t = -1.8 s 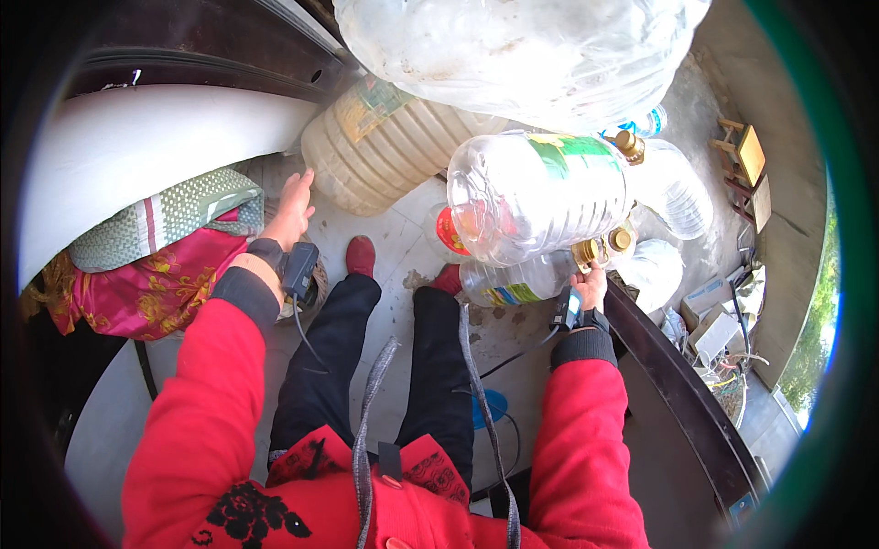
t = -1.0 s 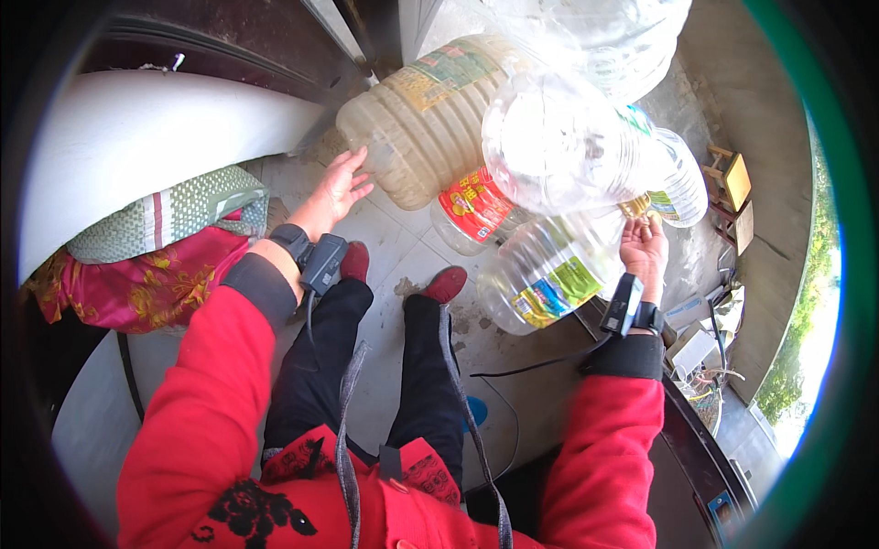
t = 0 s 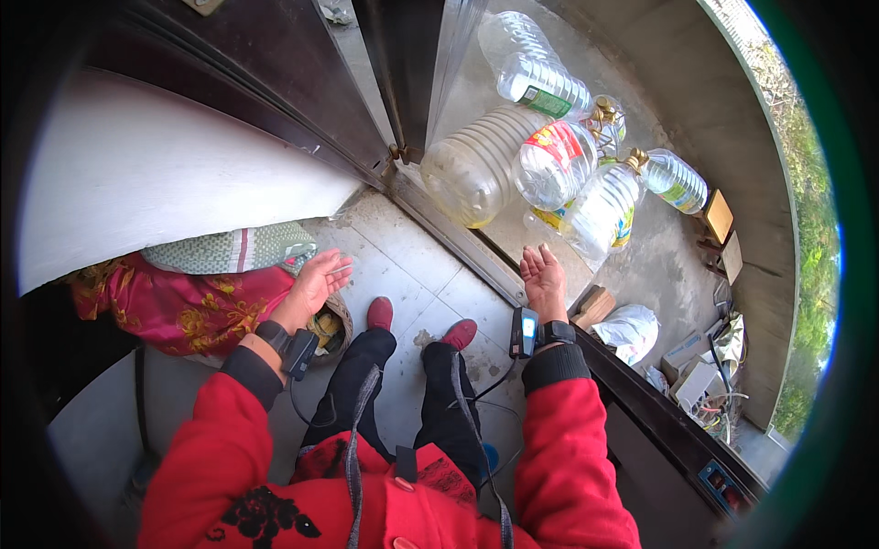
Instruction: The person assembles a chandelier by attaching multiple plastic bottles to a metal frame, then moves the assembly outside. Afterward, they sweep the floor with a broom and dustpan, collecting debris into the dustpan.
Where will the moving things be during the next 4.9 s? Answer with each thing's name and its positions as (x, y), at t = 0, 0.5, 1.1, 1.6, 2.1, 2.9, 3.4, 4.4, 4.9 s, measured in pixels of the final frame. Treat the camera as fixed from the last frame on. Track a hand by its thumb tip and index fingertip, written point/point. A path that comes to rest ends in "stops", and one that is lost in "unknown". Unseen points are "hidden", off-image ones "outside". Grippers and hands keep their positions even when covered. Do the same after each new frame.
left hand: (336, 257)/(339, 250) (194, 274)/(205, 259) unknown
right hand: (544, 247)/(539, 247) (581, 240)/(572, 242) (667, 235)/(655, 232) (721, 218)/(712, 215) (705, 226)/(696, 223) (583, 189)/(573, 198) (588, 173)/(589, 177) (571, 191)/(576, 191) (570, 140)/(577, 131)

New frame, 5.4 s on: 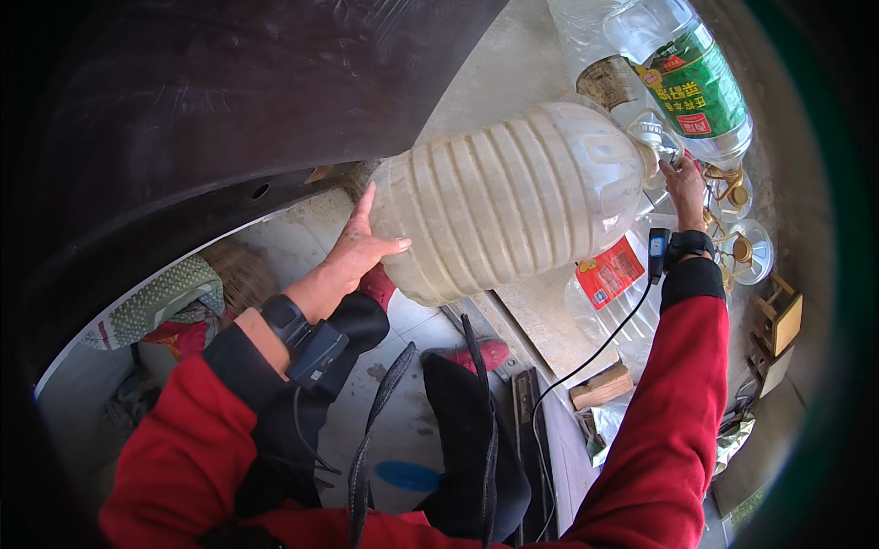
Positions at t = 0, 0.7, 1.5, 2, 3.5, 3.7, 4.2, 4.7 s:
tied bundle of plastic bottles: (597, 172) (694, 264) (732, 436) (693, 460) (738, 452) stops
left hand: (405, 243)/(375, 187) (421, 290)/(386, 256) (680, 448)/(679, 394) unknown
right hand: (661, 163)/(670, 164) (751, 268)/(743, 270) (736, 519)/(732, 519) (690, 524)/(688, 522) (694, 539)/(695, 522) outside outside (242, 530)/(245, 527)

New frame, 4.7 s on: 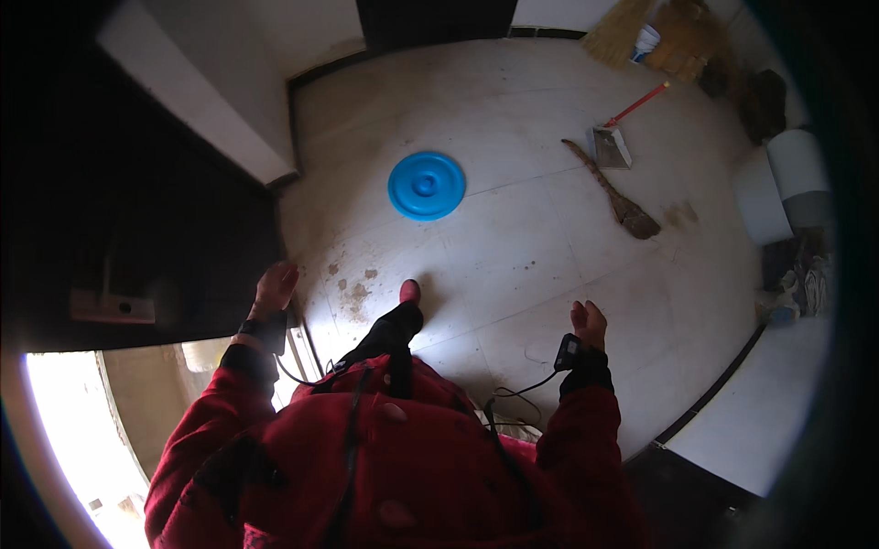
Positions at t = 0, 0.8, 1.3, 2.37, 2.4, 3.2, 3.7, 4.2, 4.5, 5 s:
dustpan with red handle: (610, 147) (610, 147) (610, 147) (607, 131) (607, 132) (617, 133) stops
short straw broom: (617, 199) (617, 199) (617, 199) (617, 199) (617, 199) (617, 199) (599, 183) (615, 185) (624, 182) (594, 143)
left hand: (277, 271)/(280, 268) (487, 61)/(487, 64) (567, 27)/(567, 30) (663, 80)/(663, 84) (661, 80)/(662, 84) (677, 85)/(677, 91) unknown
right hand: (586, 306)/(583, 303) (684, 297)/(681, 297) (702, 229)/(699, 230) (680, 150)/(677, 154) (677, 149)/(674, 153) (599, 140)/(595, 144) (584, 139)/(577, 146) (595, 132)/(590, 142) (606, 126)/(603, 139) (588, 99)/(584, 103)

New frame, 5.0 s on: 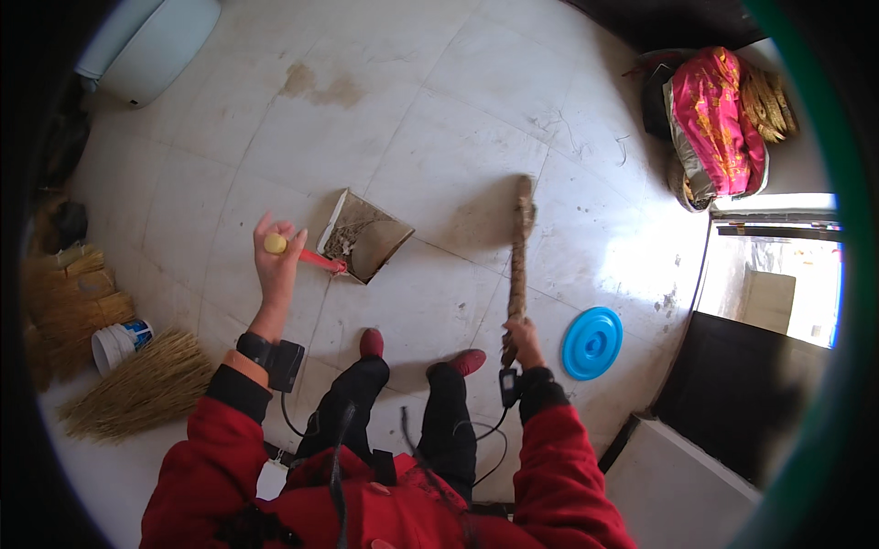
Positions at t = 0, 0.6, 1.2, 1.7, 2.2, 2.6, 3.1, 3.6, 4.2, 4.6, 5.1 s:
dustpan with red handle: (361, 237) (436, 253) (524, 277) (580, 279) (586, 285) (592, 284) (592, 296) (568, 285) (603, 299) (634, 322) (667, 316)
short straw broom: (521, 254) (567, 269) (616, 325) (606, 297) (600, 242) (569, 242) (554, 230) (544, 204) (568, 230) (616, 245) (650, 245)
round blue plastic lid: (592, 343) (592, 343) (592, 343) (592, 343) (592, 343) (592, 343) (592, 343) (603, 328) (634, 353) (681, 394) (739, 351)
left hand: (301, 233)/(281, 216) (373, 226)/(361, 233) (506, 242)/(487, 235) (604, 270)/(591, 264) (633, 279)/(616, 276) (625, 276)/(610, 262) (623, 287)/(614, 266) (626, 278)/(620, 253) (637, 292)/(632, 274) (708, 301)/(702, 283) (729, 269)/(724, 261)
right hand: (506, 323)/(510, 320) (587, 373)/(591, 353) (620, 365)/(616, 366) (619, 373)/(618, 360) (641, 280)/(628, 276) (629, 280)/(615, 273) (588, 349)/(585, 347) (577, 353)/(572, 356) (621, 376)/(617, 378) (671, 408)/(668, 409) (735, 364)/(732, 365)

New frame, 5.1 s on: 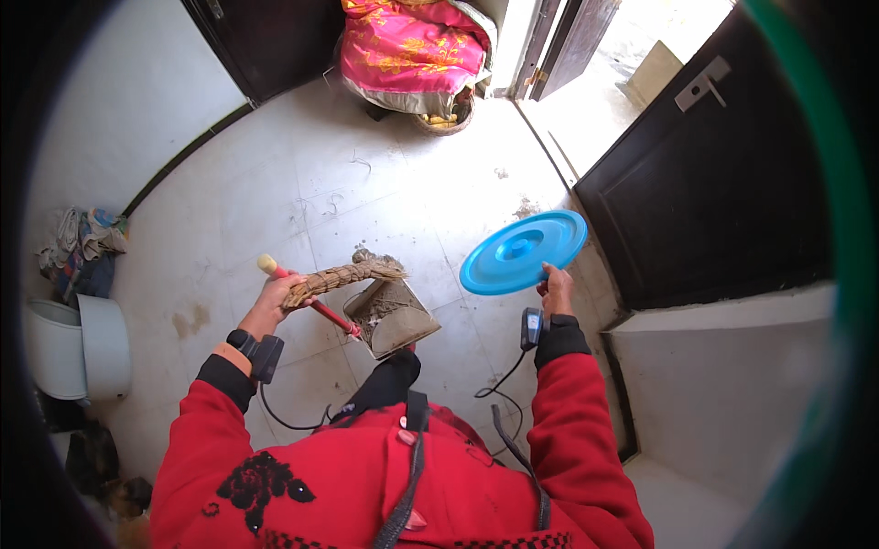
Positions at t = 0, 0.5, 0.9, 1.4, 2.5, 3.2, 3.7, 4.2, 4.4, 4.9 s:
dustpan with red handle: (390, 316) (397, 218) (446, 134) (520, 76) (565, 36) (577, 45) (574, 39) (568, 38) stops
short straw broom: (346, 274) (368, 183) (420, 104) (505, 58) (560, 27) (568, 33) (565, 29) (561, 30) (561, 31) (562, 40)
round blue plastic lid: (523, 253) (514, 179) (560, 116) (591, 91) (597, 106) (700, 157) (670, 138) stops
left hand: (302, 277)/(297, 275) (337, 179)/(330, 178) (393, 97)/(384, 97) (487, 51)/(482, 51) (547, 18)/(543, 17) (554, 22)/(550, 21) (556, 21)/(551, 21) (555, 26)/(551, 25) (559, 28)/(555, 28) (565, 28)/(562, 31)
right hand: (544, 264)/(546, 268) (540, 172)/(541, 177) (573, 107)/(576, 110) (603, 71)/(604, 73) (619, 82)/(618, 85) (642, 99)/(642, 104) (609, 81)/(608, 86) (583, 55)/(580, 61) (571, 45)/(564, 55) (554, 42)/(550, 43)

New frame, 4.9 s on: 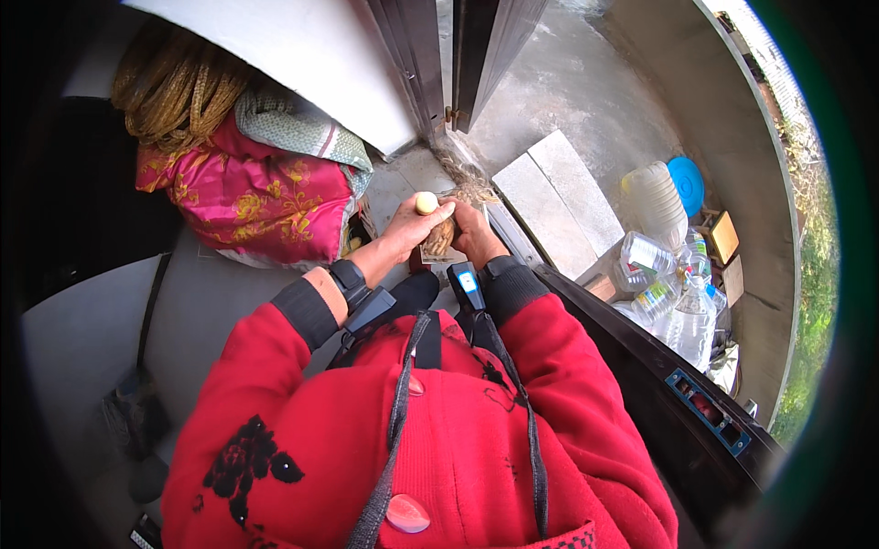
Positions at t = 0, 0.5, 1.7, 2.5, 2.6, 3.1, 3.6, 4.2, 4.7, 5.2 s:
dustpan with red handle: (450, 236) (421, 241) (383, 272) (391, 275) (387, 272) (385, 290) (377, 342) (392, 364) (405, 394) (426, 439)
short straw broom: (450, 213) (493, 205) (434, 233) (442, 247) (430, 236) (455, 259) (463, 375) (433, 437) (408, 461) (422, 486)
left hand: (446, 208)/(441, 209) (414, 229)/(409, 237) (373, 274)/(369, 280) (383, 284)/(377, 287) (380, 285)/(374, 286) (374, 306)/(370, 305) (358, 345)/(354, 343) (363, 344)/(358, 340) (389, 376)/(385, 368) (422, 432)/(420, 427)
right hand: (439, 195)/(432, 202) (493, 216)/(490, 224) (445, 272)/(446, 274) (444, 278)/(447, 279) (438, 280)/(442, 280) (459, 313)/(470, 302) (465, 417)/(465, 419) (407, 461)/(405, 463) (371, 475)/(368, 473) (385, 491)/(389, 489)

